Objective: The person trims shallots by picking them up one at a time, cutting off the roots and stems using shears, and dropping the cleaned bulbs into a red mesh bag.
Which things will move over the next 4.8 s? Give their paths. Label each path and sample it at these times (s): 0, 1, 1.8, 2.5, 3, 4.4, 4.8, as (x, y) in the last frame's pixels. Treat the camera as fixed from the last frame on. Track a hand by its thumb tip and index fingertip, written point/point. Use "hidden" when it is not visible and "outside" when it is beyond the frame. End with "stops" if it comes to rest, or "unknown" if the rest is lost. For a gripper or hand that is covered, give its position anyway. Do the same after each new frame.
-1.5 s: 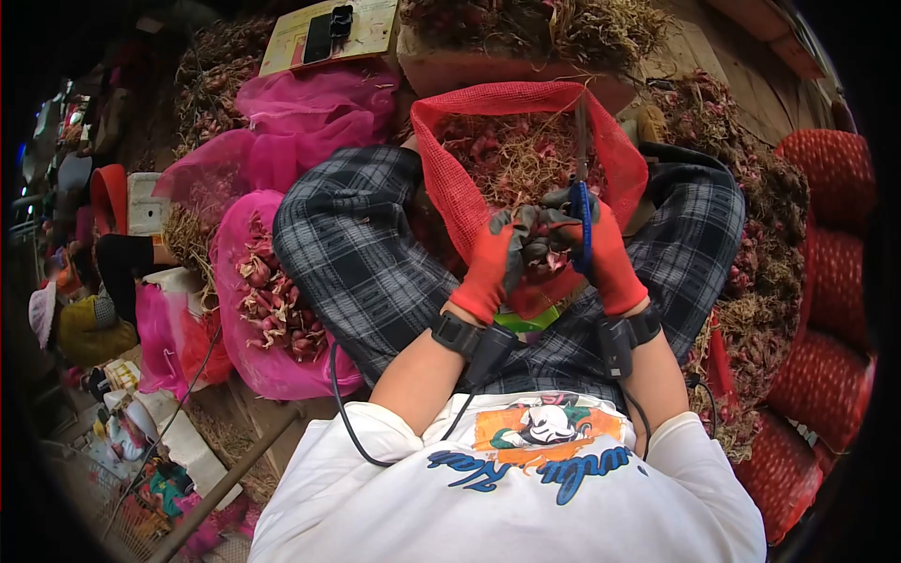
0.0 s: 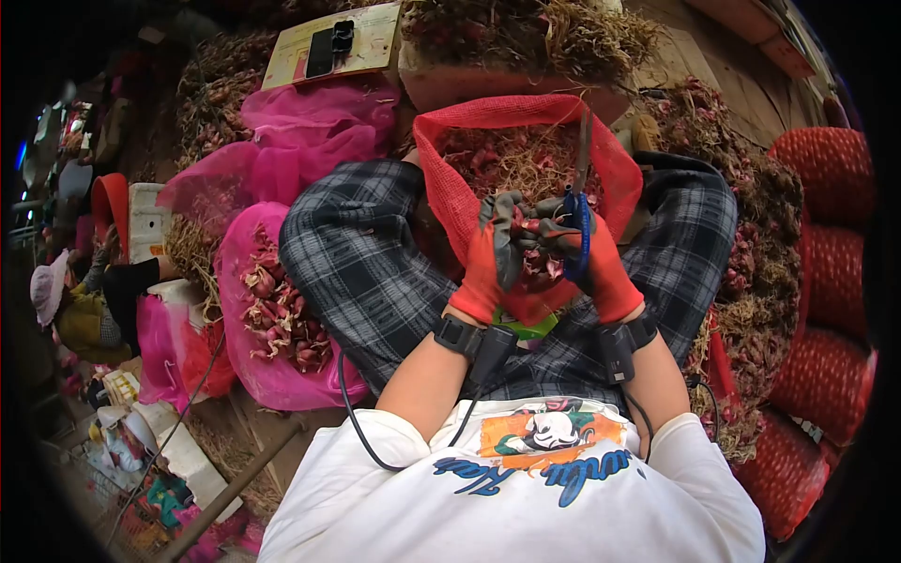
blue-handled shears: (579, 190) (584, 193) (588, 155) (568, 171) (569, 180) (563, 187) (588, 174)
red shallot cluster: (527, 225) (533, 228) (503, 210) (485, 201) (516, 208) stops
left hand: (503, 200)/(521, 204) (538, 241)/(538, 215) (502, 205)/(506, 185) (471, 198)/(479, 183) (507, 217)/(514, 203) (521, 219)/(523, 192) (518, 223)/(516, 186)
right hand: (551, 234)/(546, 211) (557, 230)/(556, 211) (553, 192)/(549, 173) (535, 213)/(536, 184) (536, 210)/(539, 191) (542, 209)/(544, 191) (555, 197)/(557, 182)

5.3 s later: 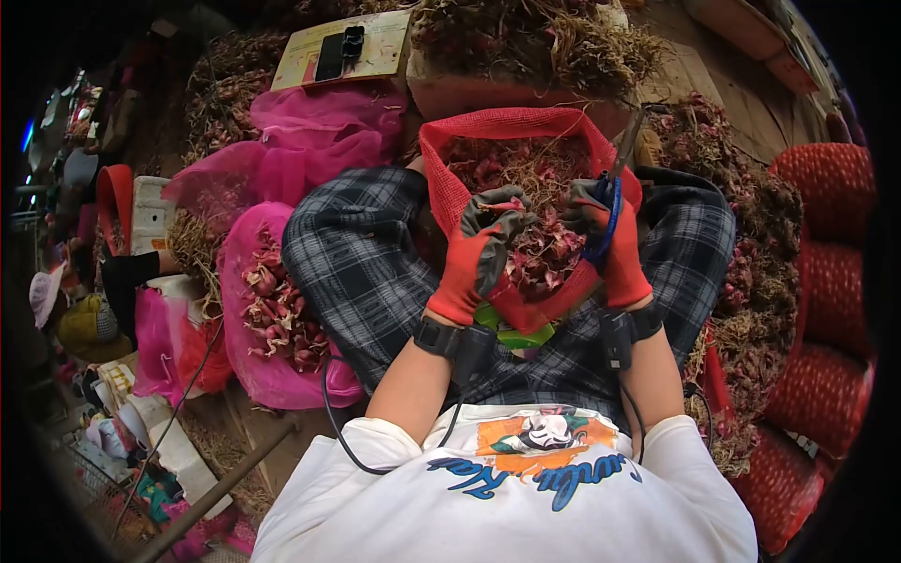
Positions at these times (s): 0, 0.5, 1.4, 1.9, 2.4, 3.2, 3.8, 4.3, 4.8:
blue-handled shears: (611, 179) (566, 193) (563, 199) (529, 224) (537, 225) (549, 219) (566, 226) (561, 230) (600, 184)
red shallot cluster: (507, 207) (525, 220) (499, 199) (466, 189) (479, 199) (474, 193) (480, 189) (485, 190) (541, 205)
left hand: (512, 216)/(514, 193) (526, 238)/(527, 200) (499, 210)/(499, 182) (452, 205)/(456, 187) (473, 206)/(474, 185) (449, 195)/(468, 184) (472, 198)/(475, 175) (478, 200)/(479, 176) (526, 237)/(542, 210)
right hand: (578, 199)/(575, 187) (538, 221)/(541, 199) (548, 222)/(555, 212) (527, 249)/(548, 222) (541, 250)/(553, 230) (557, 251)/(571, 217) (563, 257)/(577, 233) (571, 262)/(583, 235) (566, 219)/(555, 197)

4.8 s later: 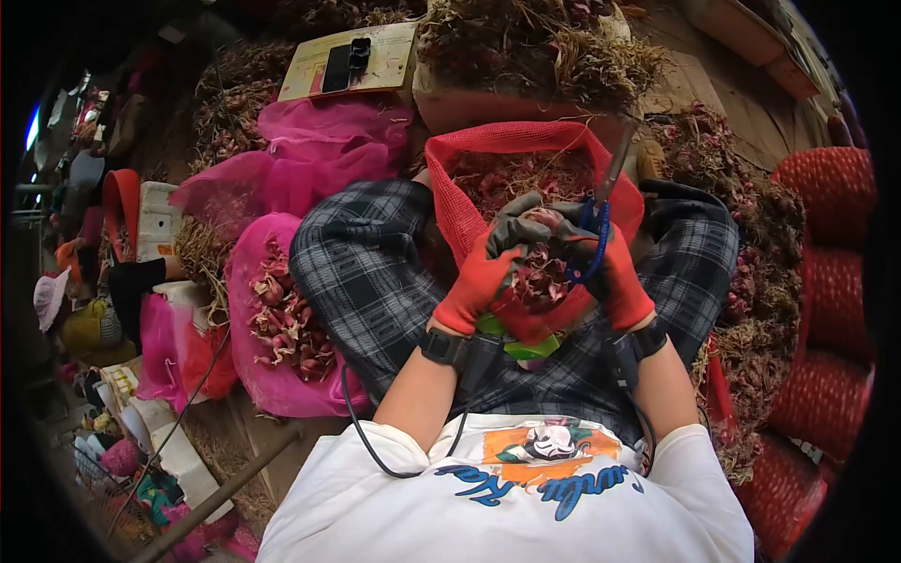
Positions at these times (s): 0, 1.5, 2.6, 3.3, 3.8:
blue-handled shears: (602, 198) (559, 209) (555, 213) (551, 212) (609, 195)
red shallot cluster: (545, 220) (514, 228) (539, 237) (536, 238) (529, 228)
left hand: (530, 251)/(546, 224) (495, 213)/(520, 213) (527, 238)/(530, 213) (526, 248)/(527, 236) (525, 229)/(526, 210)
right hand: (570, 233)/(559, 212) (544, 246)/(539, 232) (542, 240)/(545, 225) (540, 240)/(543, 226) (583, 214)/(573, 205)

